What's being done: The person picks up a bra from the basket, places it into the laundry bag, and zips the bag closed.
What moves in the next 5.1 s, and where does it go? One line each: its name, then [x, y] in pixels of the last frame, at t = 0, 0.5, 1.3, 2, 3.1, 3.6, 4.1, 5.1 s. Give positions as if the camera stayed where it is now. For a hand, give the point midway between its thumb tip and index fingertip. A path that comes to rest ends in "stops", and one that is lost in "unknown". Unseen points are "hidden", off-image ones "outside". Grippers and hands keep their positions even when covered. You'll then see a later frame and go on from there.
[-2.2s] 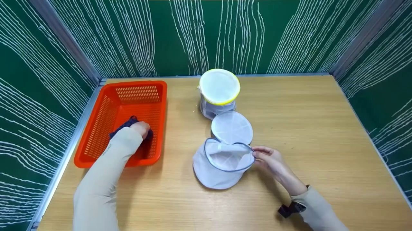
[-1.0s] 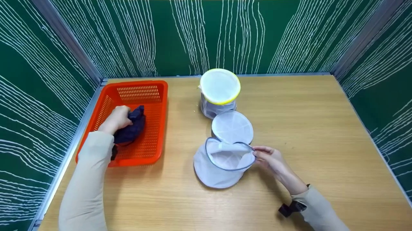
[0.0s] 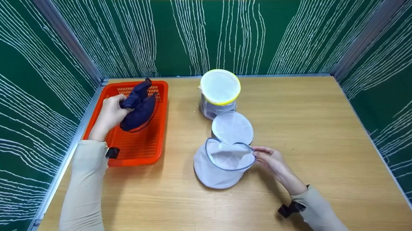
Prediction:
dark navy bra: [139, 107] [151, 96] [194, 98] [223, 115] [227, 144] [223, 154] [223, 159] [229, 158]
white mesh laundry bag with blue-grey zipper rim: [225, 160] [225, 161] [225, 161] [224, 163] [224, 170] [223, 172] [223, 174] [226, 171]
left hand: [139, 106] [149, 99] [191, 105] [218, 122] [222, 144] [217, 154] [218, 159] [223, 159]

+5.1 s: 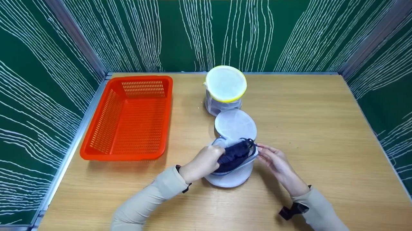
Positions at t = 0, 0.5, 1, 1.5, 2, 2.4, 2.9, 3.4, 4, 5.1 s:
left hand: [227, 157] [231, 156] [232, 156] [237, 164] [236, 166] [235, 169] [237, 171] [228, 154] [217, 154] [210, 147]
right hand: [268, 146] [266, 147] [263, 146] [266, 146] [265, 147] [267, 146] [268, 145] [270, 144] [271, 144] [281, 143]

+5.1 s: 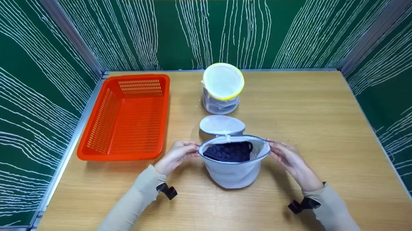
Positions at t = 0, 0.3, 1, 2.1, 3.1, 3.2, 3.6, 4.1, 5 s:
left hand: [208, 145] [208, 146] [207, 137] [209, 132] [207, 133] [207, 132] [207, 127] [208, 128] [211, 147]
right hand: [279, 141] [277, 142] [268, 131] [250, 127] [250, 124] [250, 123] [253, 118] [259, 118] [264, 134]

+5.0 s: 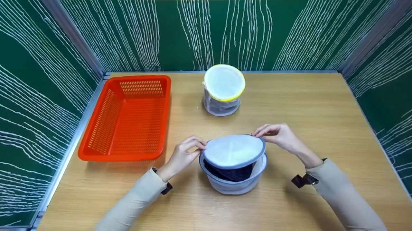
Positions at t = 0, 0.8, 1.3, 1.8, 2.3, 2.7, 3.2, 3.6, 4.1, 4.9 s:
left hand: [212, 148] [214, 158] [215, 161] [219, 150] [228, 139] [231, 143] [232, 145] [233, 146] [232, 149] [221, 148]
right hand: [265, 136] [265, 145] [267, 146] [266, 140] [256, 131] [248, 133] [240, 140] [239, 141] [241, 143] [252, 138]

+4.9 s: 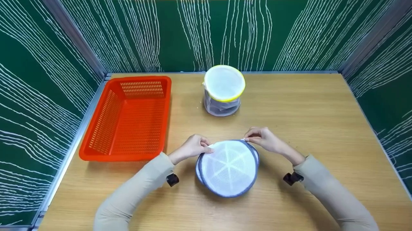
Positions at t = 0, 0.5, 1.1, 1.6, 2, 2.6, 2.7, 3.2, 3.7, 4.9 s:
white mesh laundry bag with blue-grey zipper rim: [228, 168] [223, 168] [224, 167] [224, 167] [223, 167] [225, 168] [225, 168] [224, 166] [223, 163] [222, 161]
left hand: [221, 148] [215, 150] [222, 138] [241, 137] [244, 140] [239, 142] [236, 141] [224, 139] [215, 141] [213, 135]

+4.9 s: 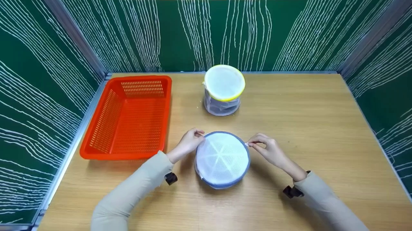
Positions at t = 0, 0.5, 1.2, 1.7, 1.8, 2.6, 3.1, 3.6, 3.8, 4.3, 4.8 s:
left hand: [213, 134] [226, 127] [244, 133] [247, 140] [246, 141] [241, 138] [232, 135] [218, 131] [214, 131] [213, 133] [217, 129]

